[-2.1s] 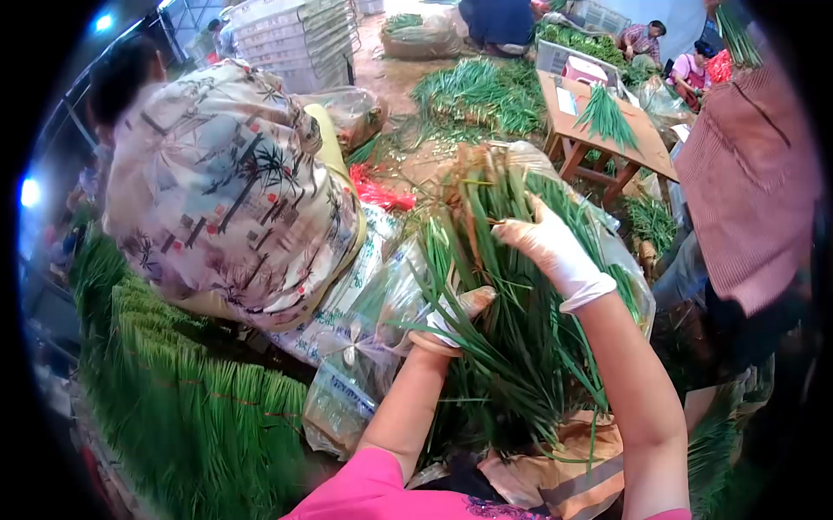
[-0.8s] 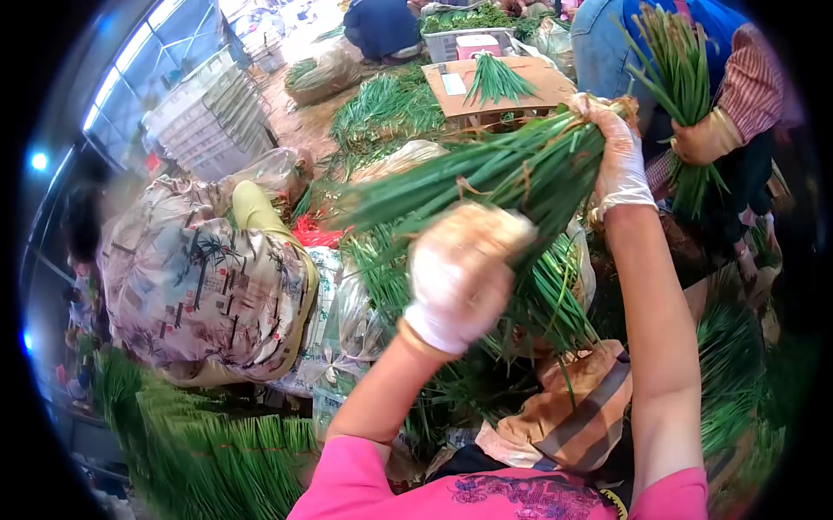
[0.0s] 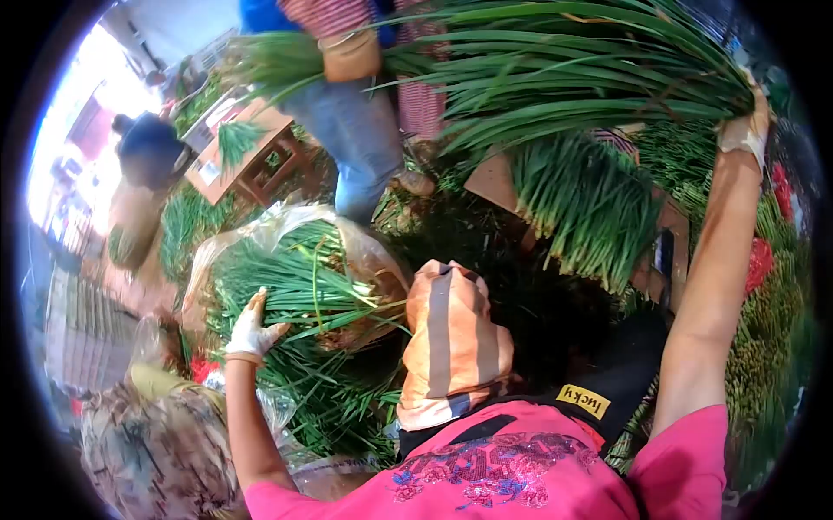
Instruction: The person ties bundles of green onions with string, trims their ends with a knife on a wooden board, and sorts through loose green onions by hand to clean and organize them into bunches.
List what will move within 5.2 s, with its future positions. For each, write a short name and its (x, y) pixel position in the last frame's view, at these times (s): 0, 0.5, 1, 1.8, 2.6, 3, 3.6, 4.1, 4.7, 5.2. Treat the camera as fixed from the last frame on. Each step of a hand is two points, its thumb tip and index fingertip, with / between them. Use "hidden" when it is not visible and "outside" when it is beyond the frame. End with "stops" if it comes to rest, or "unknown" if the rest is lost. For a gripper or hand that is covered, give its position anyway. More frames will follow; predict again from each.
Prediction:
bunch of untrimmed green onions: (592, 68) (683, 130) (309, 197) (289, 315) (298, 285) stops
bunch of cleaned green onions: (583, 208) (583, 208) (583, 208) (583, 208) (583, 208) (604, 197) (598, 195) (625, 168) (660, 149) (619, 187)
left hand: (282, 326)/(262, 289) (393, 273)/(388, 241) unknown
right hand: (751, 79)/(737, 64) (791, 189)/(783, 172) outside (326, 262)/(318, 204) (651, 286)/(649, 276) (625, 211)/(645, 219) (635, 192)/(635, 205) (625, 175)/(619, 176) (650, 176)/(643, 172) (641, 170)/(634, 168)

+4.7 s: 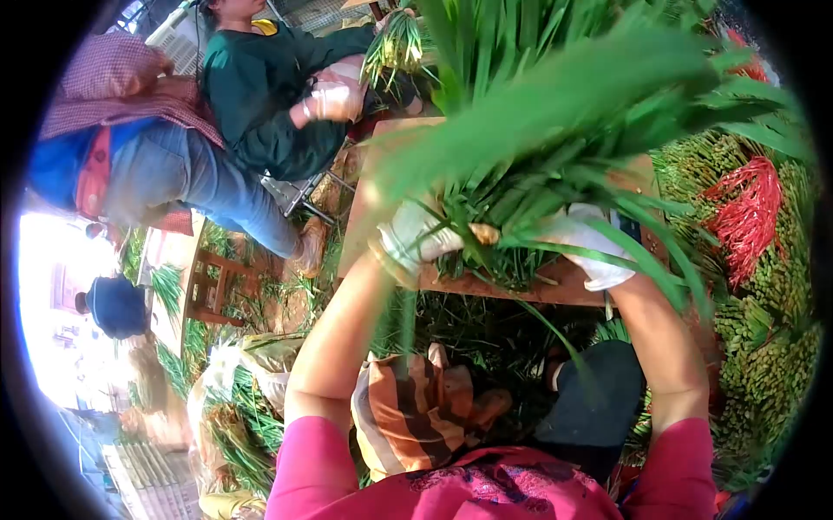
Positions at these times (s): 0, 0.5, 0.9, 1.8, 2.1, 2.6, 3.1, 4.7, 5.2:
bunch of cleaned green onions: (514, 182) (504, 215) stops
left hand: (492, 234)/(485, 161) (428, 162)/(441, 153) (425, 219)/(413, 210) (442, 234)/(433, 228) (407, 206)/(412, 200) (353, 209)/(344, 196) (590, 301)/(598, 295) (590, 247)/(579, 252) (576, 263)/(574, 258)
right hand: (519, 228)/(515, 208) (535, 163)/(527, 159) (565, 198)/(568, 198) (560, 235)/(591, 251) (558, 241)/(581, 230) (553, 203)/(541, 198) (566, 210)/(565, 193) (540, 292)/(546, 286) (580, 280)/(581, 279)

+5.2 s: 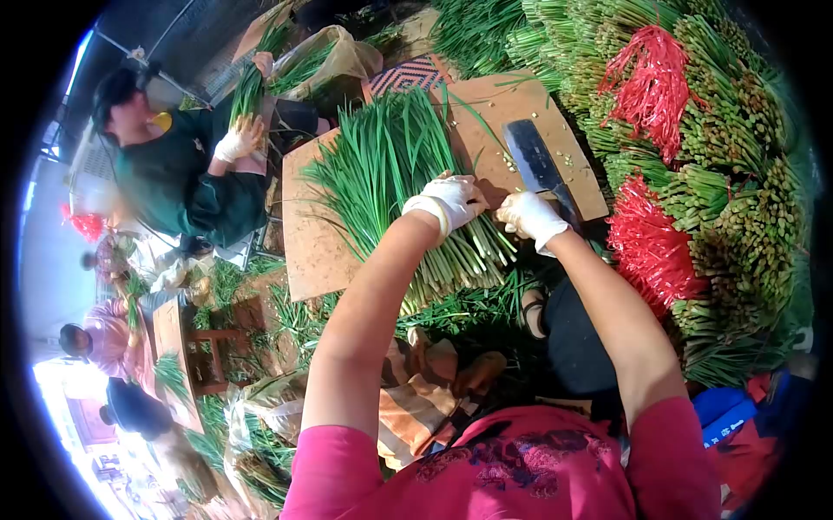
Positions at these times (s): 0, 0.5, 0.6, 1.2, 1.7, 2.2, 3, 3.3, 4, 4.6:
red tying string: hidden hidden hidden (577, 65) (544, 74) (567, 258) (498, 210) (499, 204) (499, 211) (282, 291)
left hand: (482, 207)/(482, 204) (482, 212)/(480, 199) (484, 213)/(490, 192) (483, 213)/(489, 197) (538, 92)/(528, 77) (539, 305)/(541, 306) (364, 269)/(357, 271) (357, 264)/(357, 268) (371, 276)/(369, 274) (289, 350)/(287, 343)
right hand: (494, 222)/(499, 220) (554, 355)/(571, 355) (558, 322)/(574, 321) (594, 54)/(592, 51) (566, 66)/(557, 64) (586, 194)/(584, 192) (498, 203)/(500, 202) (505, 194)/(512, 190) (506, 205)/(508, 204) (526, 217)/(531, 209)

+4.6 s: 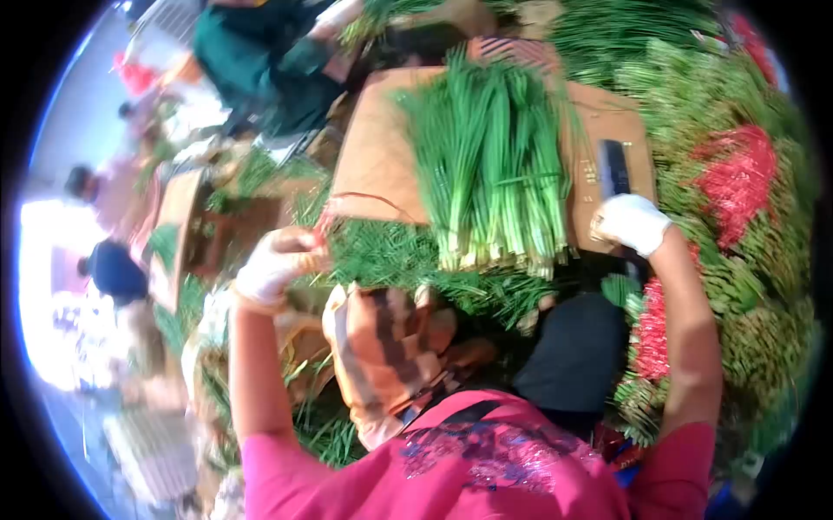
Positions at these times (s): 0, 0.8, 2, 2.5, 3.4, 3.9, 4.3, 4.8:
red tying string: (345, 198) hidden (607, 310) (586, 238) (570, 226) (572, 207) (567, 199) (567, 194)
left hand: (327, 261)/(326, 253) (669, 165)/(665, 166) (601, 315)/(597, 315) (490, 283)/(495, 283) (417, 202)/(414, 198) (419, 205)/(414, 194) stops

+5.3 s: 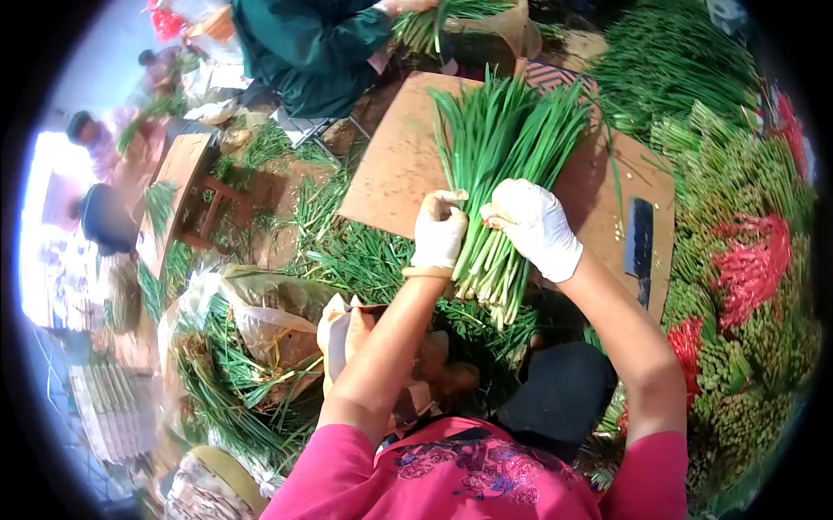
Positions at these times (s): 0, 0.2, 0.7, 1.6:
red tying string: (487, 221) (444, 209) hidden hidden
left hand: (461, 213)/(459, 196) (452, 211)/(446, 198) (445, 214)/(445, 202) (310, 215)/(299, 194)
right hand: (490, 218)/(494, 213) (451, 213)/(457, 210) (537, 215)/(538, 211) (698, 281)/(702, 269)

